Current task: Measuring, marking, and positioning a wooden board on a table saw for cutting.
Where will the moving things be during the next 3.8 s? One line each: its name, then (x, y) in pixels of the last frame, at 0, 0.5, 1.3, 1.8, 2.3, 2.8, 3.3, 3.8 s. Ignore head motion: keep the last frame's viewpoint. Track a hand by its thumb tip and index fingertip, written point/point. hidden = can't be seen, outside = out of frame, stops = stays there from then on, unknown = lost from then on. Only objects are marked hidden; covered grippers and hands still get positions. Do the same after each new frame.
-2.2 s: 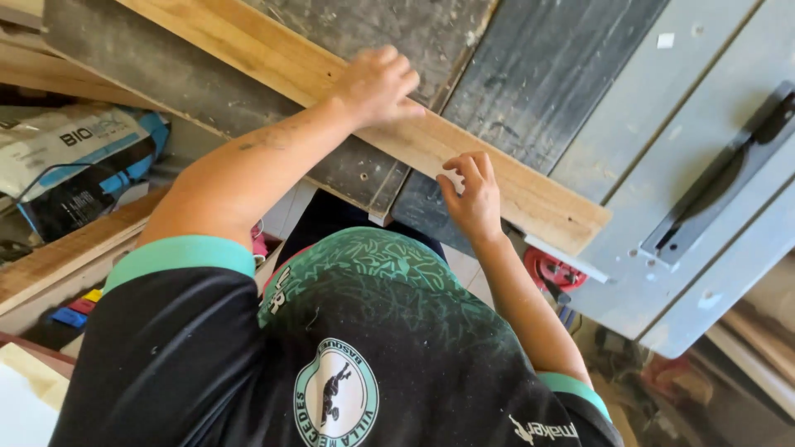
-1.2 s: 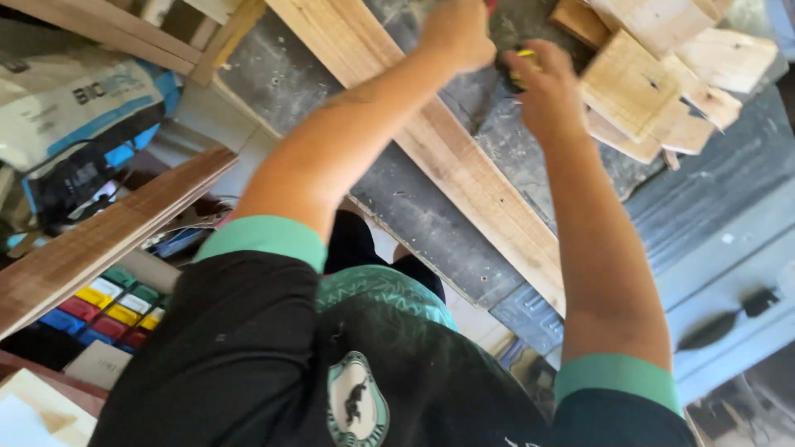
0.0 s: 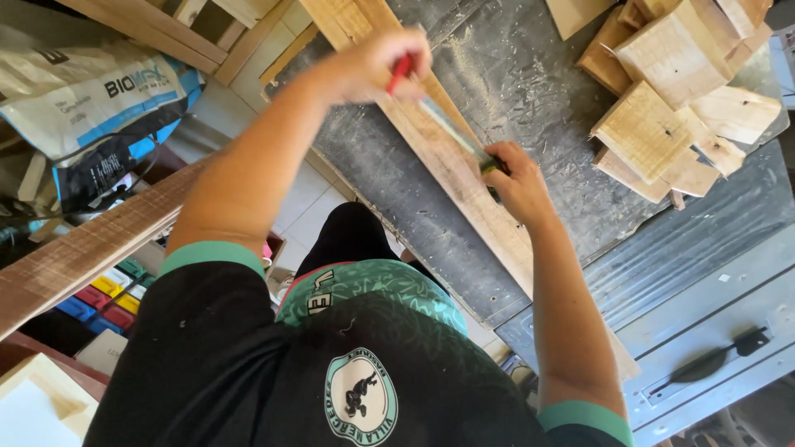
long wooden board: (435, 143) (435, 143) (433, 113) (424, 152) (457, 200) (504, 248) (517, 249) (552, 283)
black and yellow tape measure: (493, 169) (457, 130) (413, 45) (503, 212) (596, 357) (596, 345) (603, 346) (608, 352)
red pencil: (399, 73) (386, 149) (420, 173) (411, 178) (407, 166) (463, 217) (538, 280) (591, 314)
left hand: (418, 97)/(412, 83) (402, 128)/(391, 134) (429, 171)/(427, 166) (421, 174)/(424, 171) (409, 173)/(423, 165) (471, 212)/(485, 212) (533, 296)/(544, 287) (610, 330)/(599, 307)
right hand: (488, 177)/(483, 161) (442, 111)/(437, 112) (407, 9)/(387, 23) (500, 183)/(493, 196) (601, 338)/(590, 344) (604, 343)/(593, 339) (613, 348)/(605, 350) (619, 353)/(611, 356)

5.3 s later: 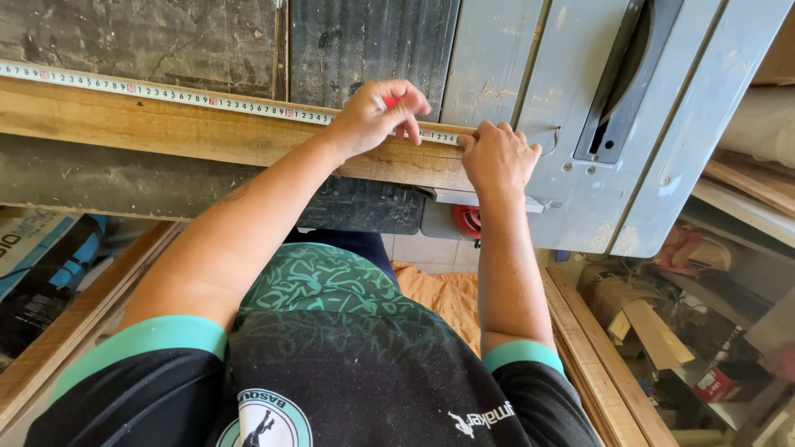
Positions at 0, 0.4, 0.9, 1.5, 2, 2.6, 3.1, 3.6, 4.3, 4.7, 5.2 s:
long wooden board: (224, 130) (224, 130) (224, 130) (224, 130) (224, 130) (224, 130) (224, 130) (224, 130) (270, 128) (304, 127) (355, 139)
black and yellow tape measure: (472, 143) (472, 144) (473, 142) (472, 141) (357, 221) (210, 132) (63, 43) outside hidden hidden hidden
red pencil: (390, 103) (403, 115) (404, 113) (402, 113) (266, 208) (233, 211) (23, 33) hidden hidden hidden hidden
red miter gauge: (471, 216) (471, 216) (471, 216) (471, 216) (471, 216) (471, 216) (471, 216) (471, 216) (471, 216) (491, 224) (489, 224)
left hand: (421, 105)/(432, 106) (429, 126)/(429, 125) (429, 122)/(430, 122) (430, 121)/(427, 122) (280, 220)/(278, 220) (250, 230)/(238, 222) (65, 20)/(36, 3) outside (249, 177)/(251, 100) (319, 171)/(331, 113) (376, 178)/(400, 124)
right hand: (467, 135)/(478, 145) (467, 135)/(478, 140) (466, 135)/(478, 141) (466, 134)/(477, 140) (336, 223)/(349, 218) (255, 218)/(281, 211) (105, 114)/(126, 88) (304, 205)/(316, 202) (480, 249)/(502, 263) (480, 235)/(500, 230) (470, 238)/(502, 225)

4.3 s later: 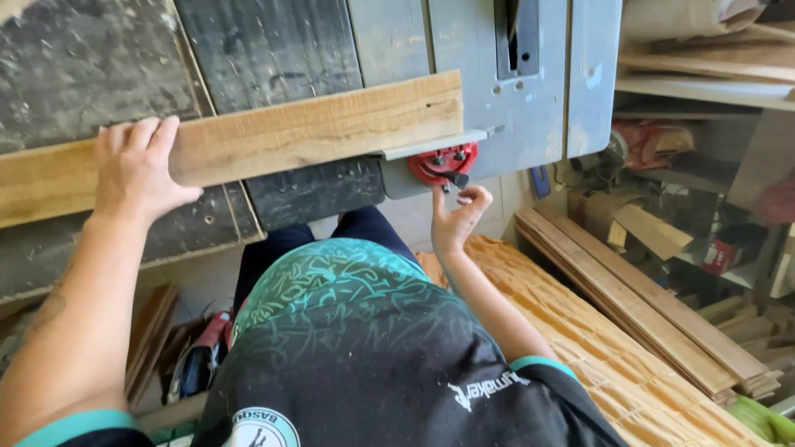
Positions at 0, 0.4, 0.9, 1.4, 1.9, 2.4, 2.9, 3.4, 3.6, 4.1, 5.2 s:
long wooden board: (211, 149) (242, 137) (295, 129) (319, 131) (329, 128) (334, 126) (342, 117) (351, 112) (359, 109) (346, 113) (332, 97)
red miter gauge: (442, 163) (442, 161) (443, 162) (441, 161) (431, 165) (432, 163) (435, 155) (446, 150) (444, 148) (439, 148) (436, 134)
left hand: (200, 192)/(173, 118) (265, 165)/(253, 106) (320, 154)/(320, 93) (337, 158)/(336, 90) (343, 159)/(340, 91) (342, 159)/(343, 91) (348, 157)/(343, 80) (354, 160)/(349, 73) (428, 166)/(420, 77) (399, 149)/(423, 86) (399, 133)/(416, 66)
right hand: (440, 186)/(464, 192) (438, 177)/(453, 163) (431, 183)/(454, 159) (429, 186)/(450, 163) (435, 188)/(430, 183) (438, 184)/(435, 178) (434, 189)/(431, 177) (435, 180)/(449, 154) (433, 180)/(449, 151) (434, 179)/(445, 150) (437, 153)/(441, 136)

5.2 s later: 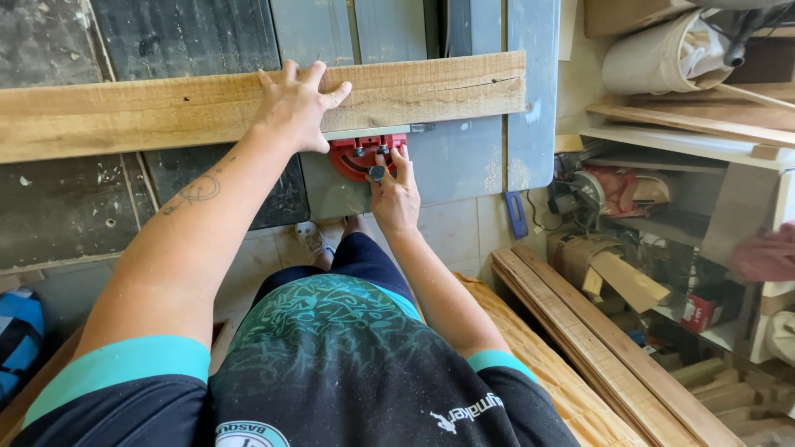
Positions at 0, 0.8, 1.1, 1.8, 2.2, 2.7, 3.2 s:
long wooden board: (255, 107) (249, 96) (251, 91) (250, 79) (252, 69) (251, 62) (251, 58)
red miter gauge: (368, 154) (366, 146) (366, 144) (365, 133) (363, 125) (361, 117) (360, 112)
left hand: (329, 150)/(348, 86) (328, 141)/(345, 76) (325, 134)/(344, 72) (324, 123)/(341, 57) (322, 116)/(339, 47) (322, 109)/(338, 38) (324, 104)/(336, 33)
right hand: (372, 175)/(378, 158) (371, 166)/(375, 148) (371, 162)/(374, 150) (370, 153)/(372, 144) (369, 145)/(372, 143) (366, 139)/(372, 150) (367, 135)/(371, 142)

